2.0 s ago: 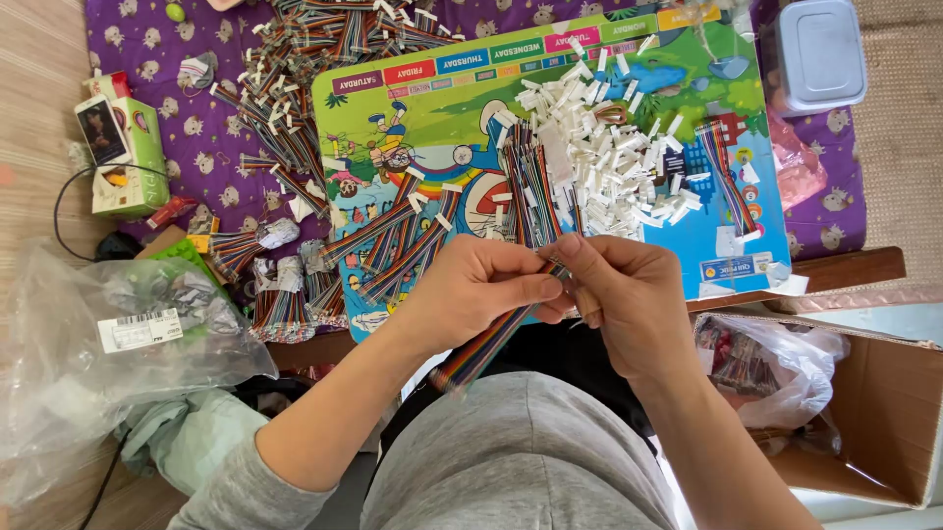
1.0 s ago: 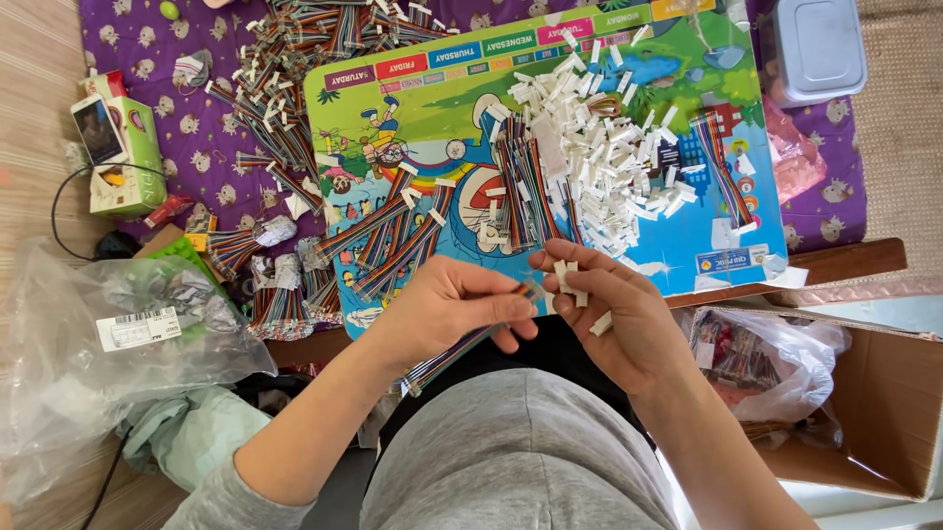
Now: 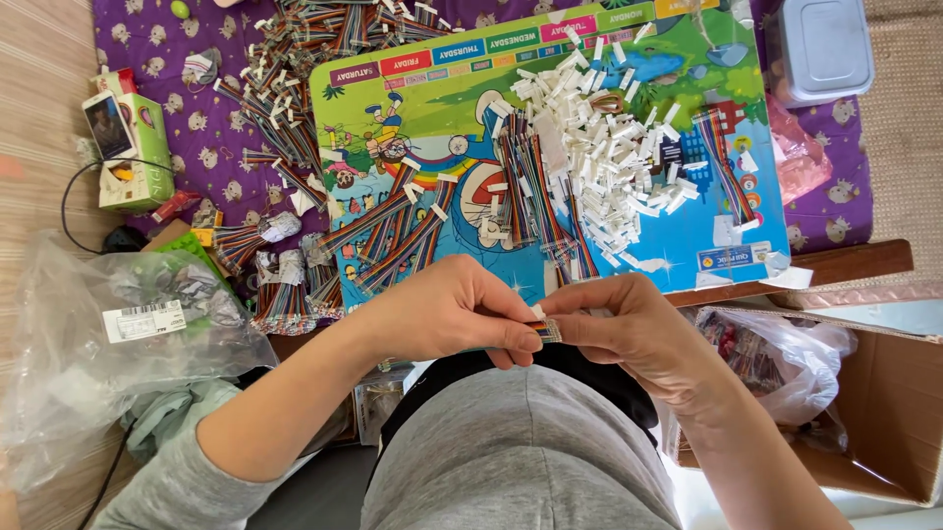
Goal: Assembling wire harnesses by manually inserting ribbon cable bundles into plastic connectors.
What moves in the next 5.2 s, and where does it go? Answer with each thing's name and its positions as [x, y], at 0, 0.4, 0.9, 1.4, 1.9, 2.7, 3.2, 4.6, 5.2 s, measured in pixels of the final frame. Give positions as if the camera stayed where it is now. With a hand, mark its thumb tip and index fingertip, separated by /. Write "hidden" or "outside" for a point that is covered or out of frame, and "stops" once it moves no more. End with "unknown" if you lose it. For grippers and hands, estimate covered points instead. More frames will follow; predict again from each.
rainbow ribbon cable: [469, 344] [450, 343] [442, 336] [440, 329] [443, 328] [449, 319] [451, 297] [385, 243] [385, 243]
rainbow ribbon cable: hidden hidden hidden hidden hidden hidden hidden [548, 206] [523, 199]
white plastic connector: [538, 312] [552, 323] [541, 323] [540, 321] [541, 321] [539, 309] [538, 298] [426, 204] [426, 204]
left hand: [539, 344]/[543, 347] [529, 347]/[534, 349] [518, 339]/[524, 345] [520, 334]/[524, 339] [523, 333]/[526, 341] [517, 321]/[519, 346] [521, 302]/[518, 328] [482, 240]/[483, 237] [533, 239]/[531, 246]
right hand: [552, 332]/[537, 316] [562, 337]/[548, 312] [550, 328]/[536, 310] [546, 326]/[534, 312] [546, 326]/[538, 311] [539, 317]/[540, 305] [537, 302]/[540, 295] [558, 222]/[563, 229] [538, 269]/[536, 287]

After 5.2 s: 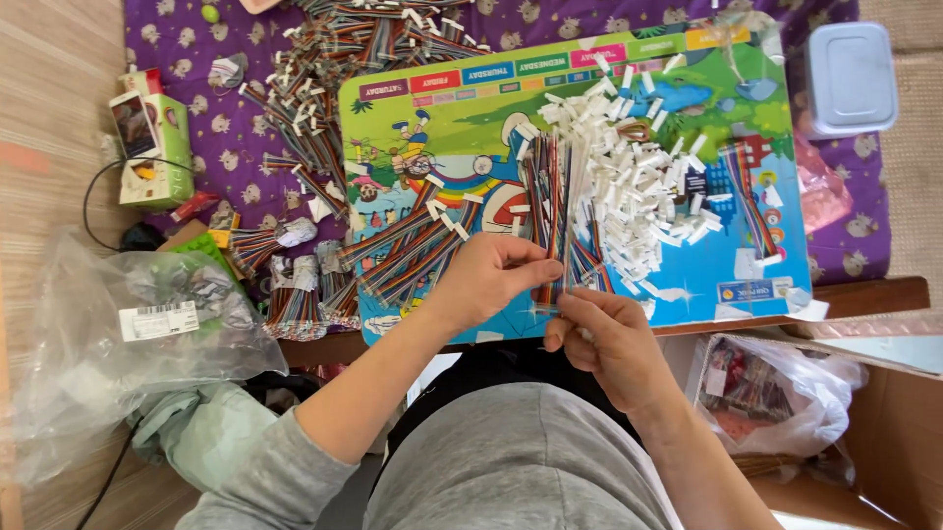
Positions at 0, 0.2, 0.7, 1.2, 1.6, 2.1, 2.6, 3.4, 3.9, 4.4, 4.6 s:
rainbow ribbon cable: [554, 228] [556, 238] [533, 255] [533, 344] [526, 346] [503, 318] [481, 347] [490, 362] [482, 353] [467, 353] [472, 353]
white plastic connector: hidden hidden hidden hidden hidden [566, 296] [566, 297] [571, 302] [556, 319] [563, 337] [565, 339]
left hand: [563, 269]/[559, 275] [571, 301]/[579, 288] [554, 253]/[568, 260] [586, 302]/[584, 314] [577, 306]/[576, 311] [552, 277]/[559, 282] [541, 334]/[545, 339] [551, 351]/[560, 352] [555, 345]/[558, 352] [543, 351]/[541, 359] [547, 355]/[545, 363]
right hand: [565, 299]/[562, 316] [560, 308]/[550, 319] [550, 331]/[542, 348] [572, 258]/[557, 266] [575, 265]/[560, 270] [597, 260]/[580, 243] [561, 310]/[550, 277] [580, 308]/[568, 305] [566, 334]/[556, 319] [577, 344]/[562, 326] [578, 345]/[563, 327]

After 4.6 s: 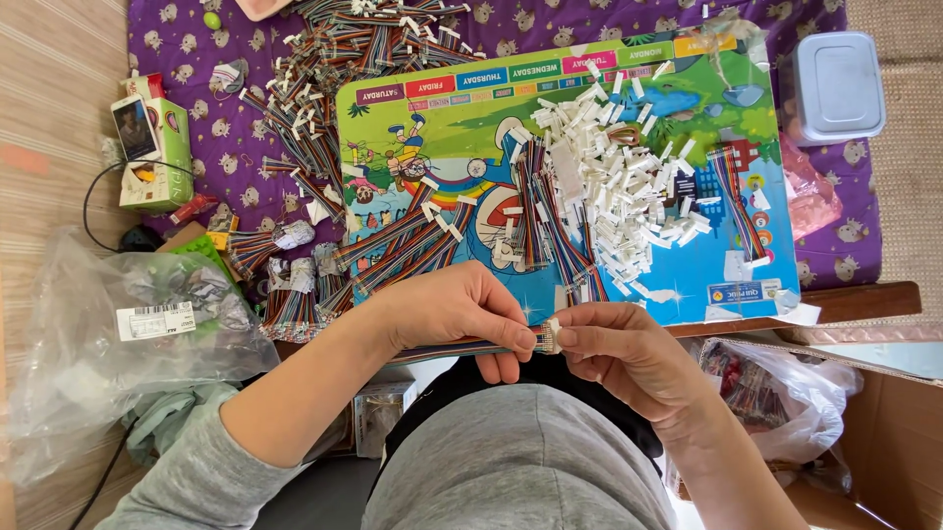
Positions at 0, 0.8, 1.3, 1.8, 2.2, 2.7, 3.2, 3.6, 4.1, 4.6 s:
rainbow ribbon cable: [460, 347] [469, 351] [472, 357] [470, 349] [464, 339] [457, 343] [466, 340] [419, 271] stops
rainbow ribbon cable: hidden hidden hidden hidden hidden hidden hidden [572, 251] [564, 248] [546, 229]
white plastic connector: [553, 334] [554, 342] [554, 344] [550, 342] [539, 335] [533, 338] [536, 328] [456, 235] stops
left hand: [532, 348]/[530, 356] [532, 354]/[532, 359] [534, 358]/[535, 361] [530, 353]/[533, 372] [524, 344]/[517, 367] [516, 339]/[514, 369] [517, 338]/[500, 358] [452, 253]/[447, 232] [526, 280]/[532, 282] [567, 294]/[566, 278]
right hand: [565, 341]/[550, 323] [558, 343]/[546, 329] [555, 347]/[544, 336] [543, 346]/[543, 336] [534, 334]/[530, 326] [527, 337]/[528, 331] [533, 334]/[532, 324] [594, 302]/[608, 303] [592, 259]/[606, 280] [557, 306]/[541, 310]

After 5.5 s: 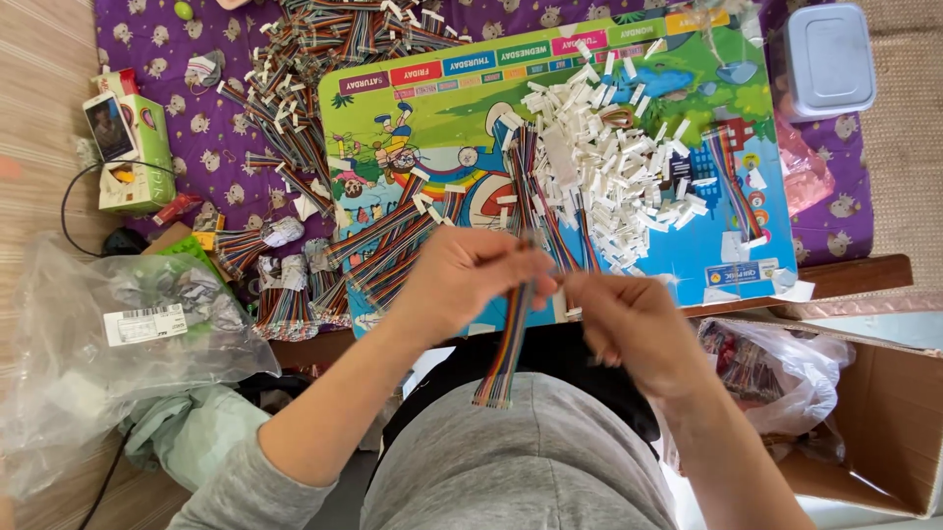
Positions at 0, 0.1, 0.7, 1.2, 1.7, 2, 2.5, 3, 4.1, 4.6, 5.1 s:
rainbow ribbon cable: [513, 324] [522, 336] [512, 340] [507, 339] [509, 342] [509, 348] [510, 345] [499, 317] [485, 325] [473, 334] [476, 351]
white plastic connector: hidden hidden hidden hidden hidden hidden hidden hidden [564, 273] [550, 279] [548, 308]
left hand: [550, 258]/[553, 273] [567, 293]/[558, 310] [553, 298]/[552, 303] [543, 293]/[545, 300] [545, 296]/[549, 297] [547, 307]/[547, 309] [550, 312]/[545, 315] [554, 272]/[553, 287] [541, 289]/[545, 294] [533, 306]/[536, 307] [543, 337]/[546, 337]
right hand: [572, 282]/[555, 308] [556, 253]/[543, 270] [556, 261]/[536, 263] [564, 267]/[542, 265] [559, 267]/[542, 269] [553, 251]/[537, 292] [548, 254]/[538, 286] [565, 234]/[546, 265] [591, 289]/[560, 243] [558, 294]/[542, 275] [542, 305]/[531, 307]

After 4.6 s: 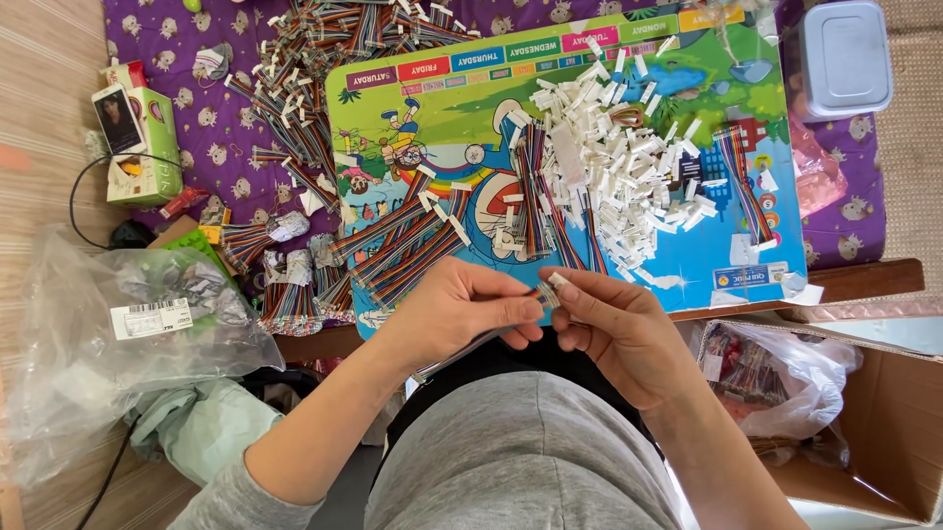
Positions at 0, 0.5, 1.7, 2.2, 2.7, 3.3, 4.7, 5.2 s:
rainbow ribbon cable: [480, 337] [483, 353] [468, 349] [470, 349] [469, 348] [462, 348] [459, 326] [470, 323]
white plastic connector: [558, 283] [555, 311] [559, 329] [560, 329] [558, 328] [548, 329] [549, 321] [547, 308]
left hand: [541, 311]/[544, 311] [552, 343]/[554, 342] [544, 345]/[549, 347] [541, 344]/[546, 347] [539, 332]/[547, 347] [530, 329]/[537, 357] [532, 325]/[525, 350] [531, 317]/[511, 338]
right hand: [567, 298]/[550, 278] [550, 309]/[538, 310] [572, 330]/[554, 317] [566, 327]/[555, 318] [559, 331]/[554, 323] [550, 332]/[544, 328] [548, 323]/[545, 317] [547, 311]/[544, 308]

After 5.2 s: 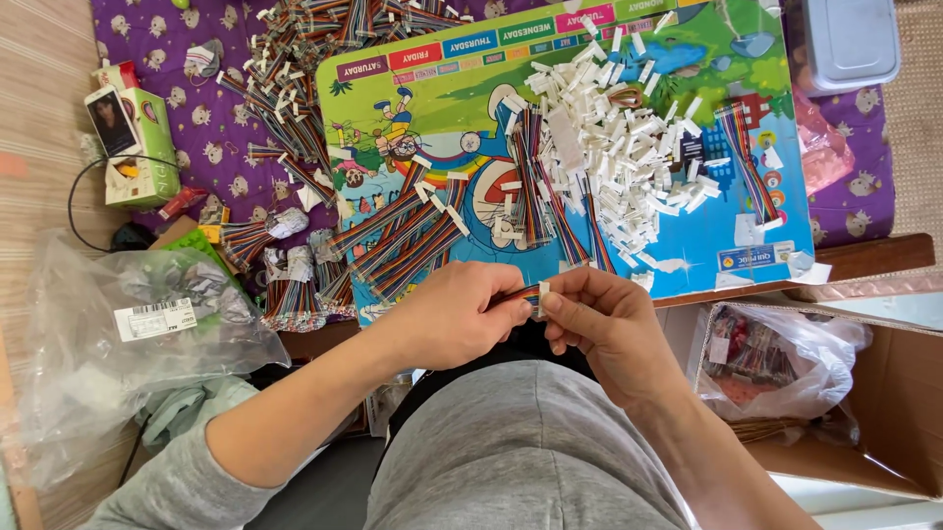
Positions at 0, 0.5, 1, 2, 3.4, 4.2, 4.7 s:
rainbow ribbon cable: [464, 314] [403, 245] stops
rainbow ribbon cable: [564, 228] [564, 228] [564, 228] [561, 225] [532, 204] [526, 320] [508, 320]
white plastic connector: [544, 296] [447, 211] [449, 209] hidden hidden hidden hidden
left hand: [527, 306]/[509, 328] [438, 228]/[432, 208] [521, 261]/[524, 257] [551, 233]/[560, 247] [561, 270]/[570, 265] [569, 286]/[571, 284] [557, 263]/[564, 273]
right hand: [545, 299]/[542, 296] [573, 278]/[599, 273] [583, 260]/[578, 259] [558, 246]/[588, 274] [558, 292]/[545, 292] [552, 230]/[548, 270] [551, 226]/[546, 243]

